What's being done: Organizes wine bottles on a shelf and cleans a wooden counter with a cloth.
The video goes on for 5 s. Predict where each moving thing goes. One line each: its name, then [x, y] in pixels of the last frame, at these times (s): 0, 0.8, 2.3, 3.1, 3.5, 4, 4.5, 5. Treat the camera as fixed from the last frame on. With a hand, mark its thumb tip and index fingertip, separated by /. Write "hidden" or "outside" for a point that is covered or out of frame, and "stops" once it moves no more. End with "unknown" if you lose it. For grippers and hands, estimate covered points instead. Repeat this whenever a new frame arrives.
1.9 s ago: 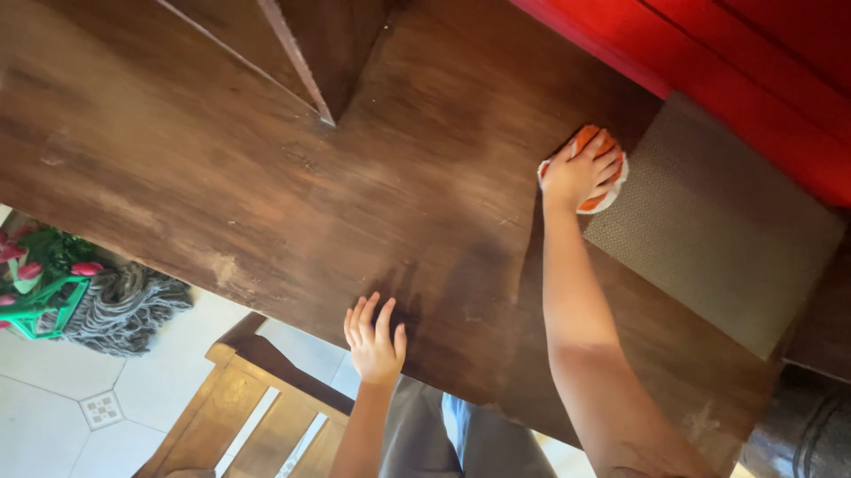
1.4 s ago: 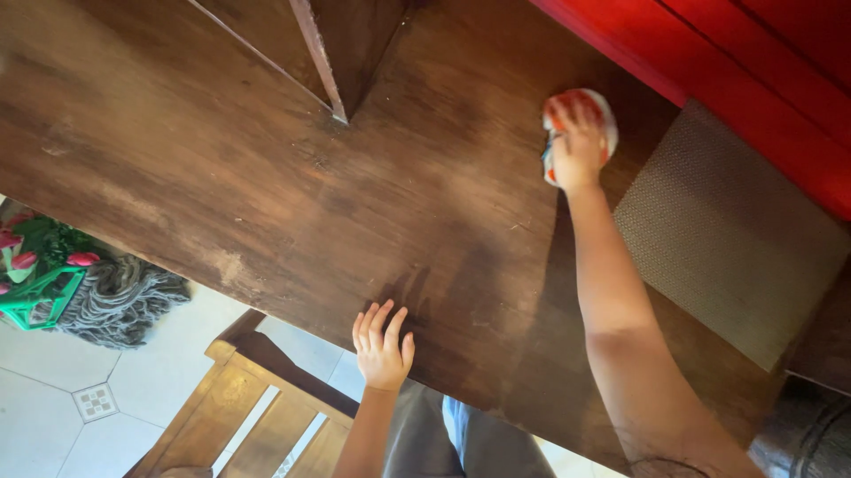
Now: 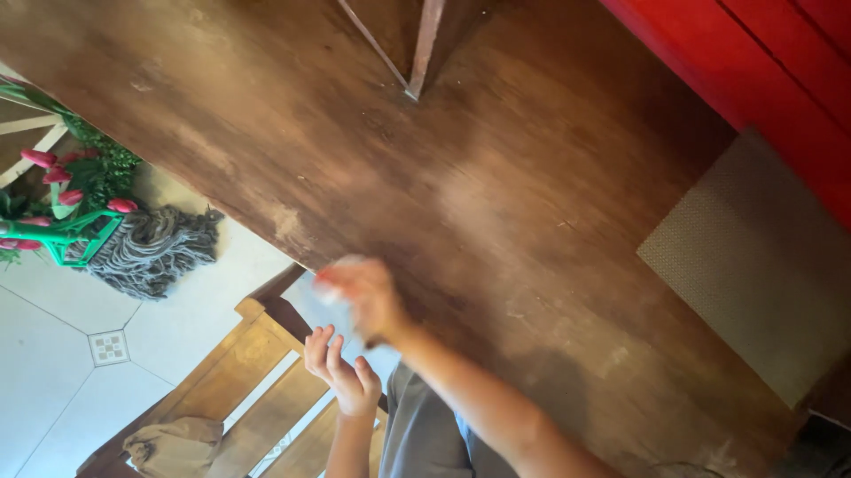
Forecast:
orange, white and blue cleaning cloth: [346, 285] [506, 86] [311, 126] [346, 103] [366, 114] [370, 114] [364, 97] [333, 138]
left hand: [360, 354]/[338, 334] [370, 305]/[355, 285] [292, 297]/[264, 282] [330, 295]/[304, 275] [330, 300]/[304, 281] [333, 303]/[307, 284] [333, 307]/[307, 288] [332, 310]/[307, 290]
right hand: [339, 293]/[326, 277] [473, 92]/[488, 46] [297, 130]/[284, 116] [345, 130]/[319, 102] [367, 131]/[345, 97] [366, 129]/[349, 92] [365, 107]/[347, 72] [335, 154]/[303, 126]

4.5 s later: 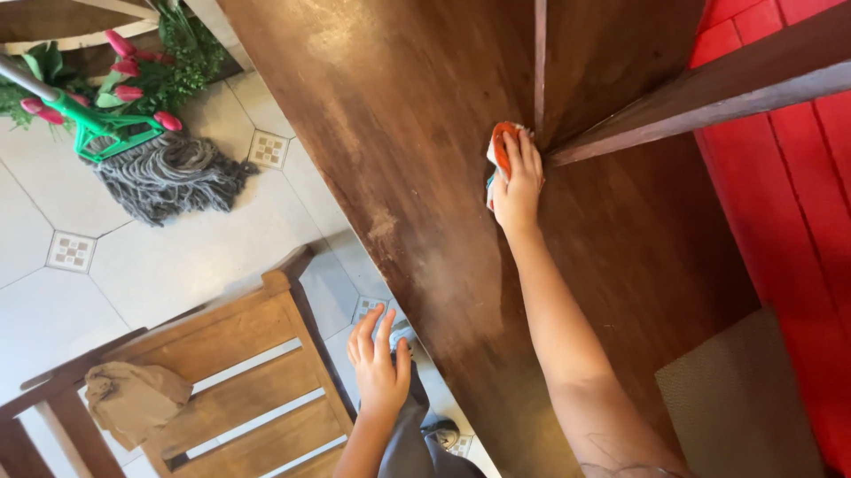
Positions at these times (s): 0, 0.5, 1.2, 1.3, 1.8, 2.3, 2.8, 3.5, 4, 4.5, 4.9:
orange, white and blue cleaning cloth: [507, 158] [462, 180] [357, 283] [353, 304] [561, 328] [628, 416] [688, 467] [716, 464] [712, 458] [714, 458] [719, 466]
beige woven placemat: [738, 405] [738, 405] [738, 405] [738, 405] [738, 405] [738, 405] [738, 405] [738, 388] [730, 389] [733, 397] [740, 387]
left hand: [401, 340]/[390, 313] [400, 343]/[390, 316] [389, 357]/[377, 331] [387, 362]/[377, 337] [443, 378]/[443, 354] [589, 405]/[614, 383] [676, 400]/[716, 388] [657, 399]/[667, 363] [652, 395]/[663, 362] [651, 390]/[664, 364] [649, 385]/[660, 360]
right hand: [500, 166]/[506, 132] [454, 193]/[443, 158] [346, 312]/[334, 276] [354, 323]/[342, 291] [562, 340]/[571, 313] [624, 426]/[643, 405] [690, 462]/[714, 454] [703, 450]/[735, 440] [697, 447]/[731, 436] [695, 448]/[734, 438] [704, 446]/[737, 442]

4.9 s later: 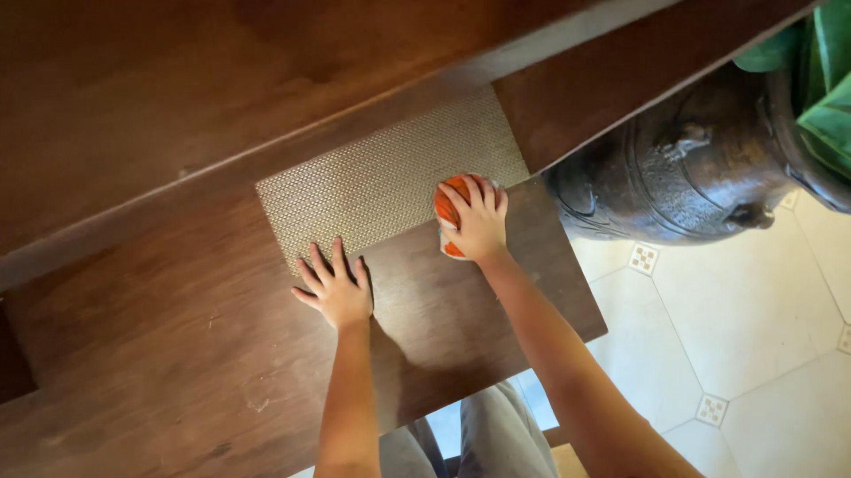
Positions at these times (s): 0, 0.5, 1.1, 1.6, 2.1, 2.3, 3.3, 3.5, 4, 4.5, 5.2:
orange, white and blue cleaning cloth: [463, 214] [517, 218] [566, 309] [613, 394] outside outside outside outside outside outside outside
left hand: [360, 260]/[336, 239] [353, 260]/[330, 238] [361, 388]/[347, 360] outside outside outside outside outside outside outside outside
right hand: [440, 220]/[441, 185] [496, 219]/[504, 187] [558, 297]/[579, 272] [609, 373]/[630, 345] outside outside outside outside outside outside outside

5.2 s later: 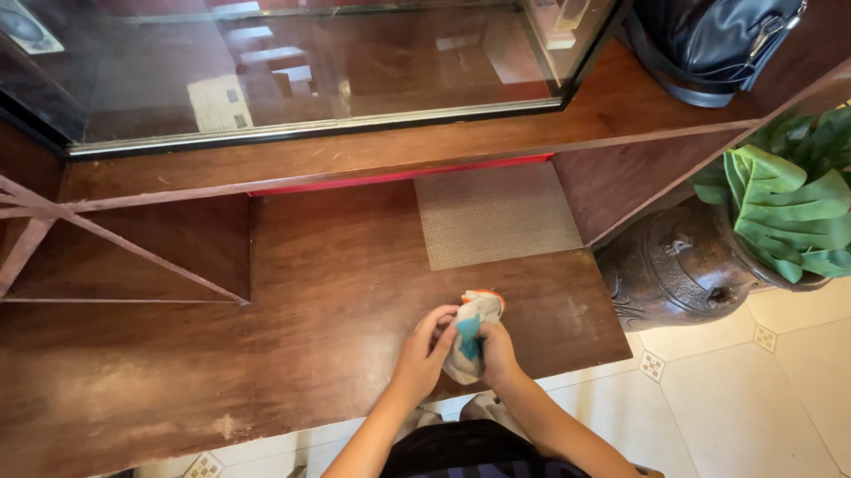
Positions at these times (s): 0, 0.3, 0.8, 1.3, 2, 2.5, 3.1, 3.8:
orange, white and blue cleaning cloth: [472, 335] [478, 341] [496, 329] [620, 308] [632, 305] [690, 134] [637, 96] [698, 112]
left hand: [455, 329]/[455, 309] [468, 343]/[461, 313] [484, 335]/[483, 319] [635, 344]/[632, 321] [614, 306]/[605, 291] [668, 135]/[638, 102] [609, 110]/[601, 51] [501, 407]/[492, 394]
right hand: [473, 326]/[465, 300] [475, 330]/[463, 311] [503, 335]/[491, 319] [643, 294]/[600, 304] [636, 294]/[612, 285] [656, 306]/[638, 293] [659, 318]/[644, 311] [516, 337]/[502, 339]

